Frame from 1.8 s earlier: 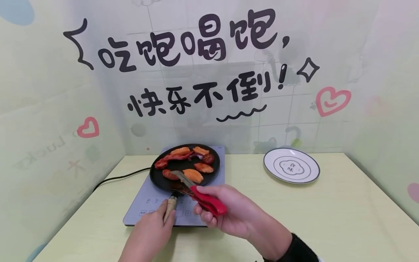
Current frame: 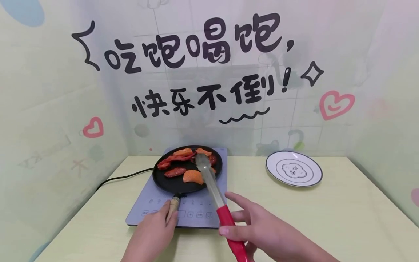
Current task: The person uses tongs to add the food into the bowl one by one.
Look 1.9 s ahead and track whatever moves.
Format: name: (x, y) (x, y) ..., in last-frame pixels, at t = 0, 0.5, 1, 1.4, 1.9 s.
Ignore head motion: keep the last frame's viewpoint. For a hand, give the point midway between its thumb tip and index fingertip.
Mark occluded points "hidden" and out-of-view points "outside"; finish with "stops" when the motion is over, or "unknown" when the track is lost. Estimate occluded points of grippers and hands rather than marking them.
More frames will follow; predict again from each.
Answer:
red-handled metal tongs: (221, 207) (259, 201) (294, 203) (302, 209) (302, 211)
right hand: (216, 210) (250, 222) (286, 221) (294, 227) (294, 237)

